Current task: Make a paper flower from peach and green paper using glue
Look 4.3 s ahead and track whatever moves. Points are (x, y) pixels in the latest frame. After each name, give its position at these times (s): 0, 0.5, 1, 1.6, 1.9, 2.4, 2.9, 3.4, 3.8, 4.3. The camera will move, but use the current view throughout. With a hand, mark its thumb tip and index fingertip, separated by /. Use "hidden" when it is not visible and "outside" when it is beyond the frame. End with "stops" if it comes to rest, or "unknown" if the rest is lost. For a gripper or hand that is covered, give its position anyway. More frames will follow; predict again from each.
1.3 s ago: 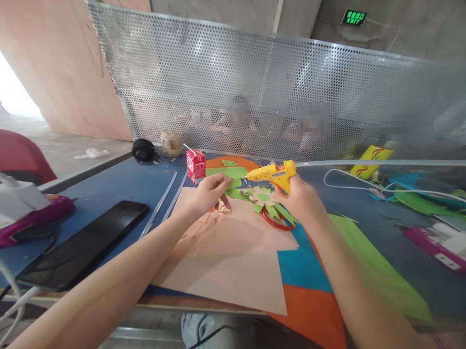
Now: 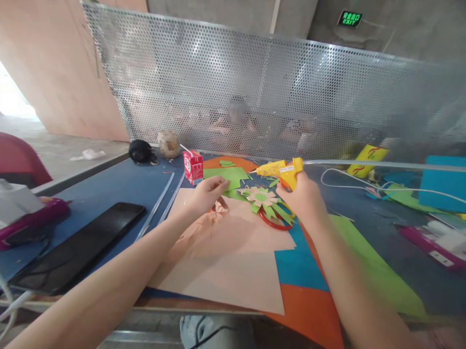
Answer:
yellow hot glue gun: (284, 172) (310, 181) (303, 190) (301, 193) (314, 200) stops
peach and green paper flower: (261, 197) (261, 197) (261, 197) (261, 197) (261, 197) (260, 196) (258, 197) (266, 176) (270, 175) (264, 174)
small green paper strip: (233, 181) (235, 184) (236, 186) (237, 188) (236, 187) (237, 188) (242, 191) (248, 204) (239, 190) (238, 183)
left hand: (232, 183)/(224, 192) (233, 186)/(229, 193) (233, 186)/(229, 194) (235, 187)/(232, 194) (234, 187)/(231, 192) (233, 187)/(232, 195) (236, 190)/(235, 195) (246, 205)/(244, 212) (235, 188)/(233, 196) (232, 185)/(236, 189)
right hand: (280, 184)/(289, 176) (304, 183)/(308, 192) (310, 191)/(314, 198) (310, 193)/(317, 197) (274, 186)/(278, 194) (269, 195)/(274, 191) (268, 190)/(271, 192) (281, 174)/(284, 175) (276, 180)/(277, 180) (273, 178)/(280, 171)

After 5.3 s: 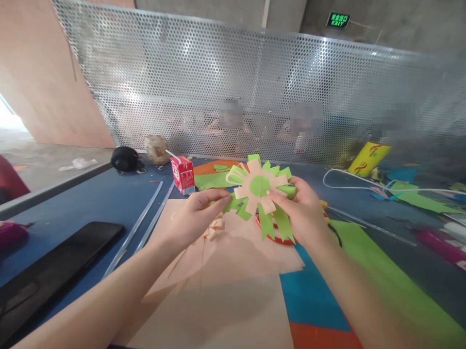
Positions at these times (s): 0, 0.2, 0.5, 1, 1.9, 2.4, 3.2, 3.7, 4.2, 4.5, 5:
peach and green paper flower: (259, 186) (260, 185) (259, 186) (259, 186) (252, 192) (250, 194) (248, 195) (248, 195) (248, 194) (249, 194) (246, 197)
small green paper strip: (233, 204) (233, 204) (232, 204) (231, 205) (226, 215) (224, 216) (222, 218) stops
left hand: (231, 198)/(234, 202) (230, 197)/(234, 202) (230, 197)/(234, 202) (231, 197)/(236, 196) (234, 200)/(234, 206) (235, 202)/(236, 206) (238, 202)/(237, 207) (235, 202)/(235, 209) (236, 209)/(235, 214) (236, 203)/(238, 212) (234, 207)/(231, 215)
right hand: (271, 191)/(280, 181) (271, 191)/(280, 181) (271, 191)/(280, 181) (271, 192)/(278, 183) (264, 196)/(271, 181) (264, 196)/(270, 182) (261, 198)/(268, 183) (261, 199)/(267, 184) (261, 198)/(268, 183) (262, 197)/(269, 182) (257, 201)/(266, 187)

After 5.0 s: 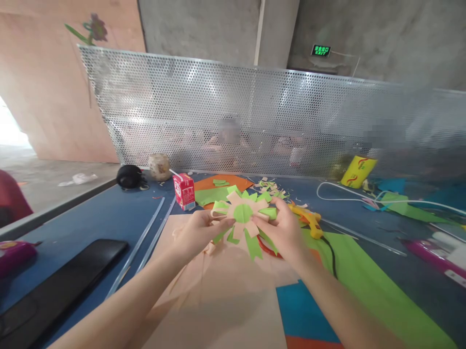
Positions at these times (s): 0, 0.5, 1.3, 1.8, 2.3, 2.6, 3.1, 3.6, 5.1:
peach and green paper flower: (242, 213) (244, 211) (274, 188) (267, 193) (265, 195) (263, 197) (257, 201) (253, 207) (244, 215)
small green paper strip: (219, 236) (219, 231) (248, 191) (242, 198) (242, 201) (239, 204) (234, 210) hidden hidden
left hand: (232, 222)/(230, 230) (231, 218)/(235, 212) (216, 209)/(215, 211) (218, 206)/(213, 222) (254, 272)/(262, 277) (244, 248)/(234, 272) (222, 207)/(227, 216) (226, 210)/(227, 211) (236, 225)/(233, 234)
right hand: (253, 216)/(261, 203) (254, 214)/(262, 203) (281, 196)/(286, 192) (276, 200)/(276, 189) (274, 200)/(275, 190) (273, 202)/(274, 195) (267, 205)/(267, 195) (263, 210)/(264, 199) (255, 215)/(259, 206)

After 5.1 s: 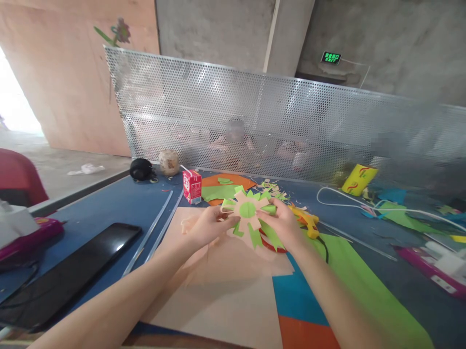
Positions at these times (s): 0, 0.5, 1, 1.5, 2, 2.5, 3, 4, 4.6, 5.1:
peach and green paper flower: (248, 209) (248, 209) (253, 203) (257, 201) (251, 210) (254, 206) (258, 202) (255, 205) (249, 207) (253, 203)
left hand: (240, 218)/(237, 226) (240, 217)/(239, 223) (243, 220)/(239, 217) (231, 205)/(233, 208) (228, 226)/(232, 220) (226, 207)/(231, 207) (235, 211)/(234, 202) (235, 207)/(236, 212) (234, 211)/(234, 214) (232, 207)/(231, 203)
right hand: (257, 210)/(261, 203) (257, 211)/(261, 203) (263, 206)/(265, 200) (266, 204)/(266, 197) (261, 210)/(263, 201) (265, 207)/(264, 200) (267, 205)/(267, 197) (265, 206)/(266, 202) (264, 207)/(262, 203) (267, 204)/(266, 197)

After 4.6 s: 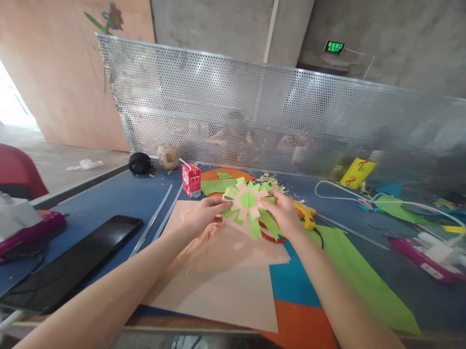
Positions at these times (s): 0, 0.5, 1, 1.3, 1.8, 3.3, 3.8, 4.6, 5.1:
peach and green paper flower: (248, 200) (251, 195) (251, 195) (250, 197) (249, 198) (247, 200) (246, 201) (244, 204) (248, 219)
left hand: (232, 203)/(232, 206) (230, 199)/(230, 196) (231, 200)/(231, 198) (233, 203)/(230, 200) (232, 203)/(232, 204) (231, 201)/(233, 203) (232, 203)/(231, 204) (231, 204)/(231, 205) (235, 213)/(238, 216)
right hand: (262, 199)/(260, 196) (265, 197)/(264, 190) (262, 196)/(263, 191) (262, 198)/(263, 193) (262, 199)/(261, 193) (260, 201)/(262, 201) (259, 202)/(261, 200) (262, 201)/(259, 197) (273, 196)/(254, 205)

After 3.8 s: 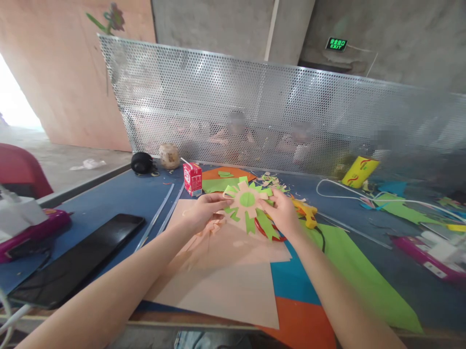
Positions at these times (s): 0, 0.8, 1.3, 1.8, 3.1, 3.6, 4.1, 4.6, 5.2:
peach and green paper flower: (247, 200) (245, 202) (249, 218) (249, 225) (253, 213) (258, 208) (268, 199) (253, 206) (251, 207)
left hand: (233, 202)/(231, 203) (232, 202)/(232, 204) (235, 212)/(239, 214) (238, 217)/(240, 220) (237, 209)/(235, 206) (223, 190)/(226, 191) (224, 192)/(220, 205) (235, 200)/(233, 197) (234, 196)/(230, 199)
right hand: (260, 200)/(262, 199) (263, 199)/(260, 195) (274, 195)/(254, 203) (247, 222)/(244, 215) (251, 207)/(253, 202) (257, 202)/(258, 198) (271, 193)/(271, 189) (256, 201)/(256, 194) (254, 202)/(255, 196)

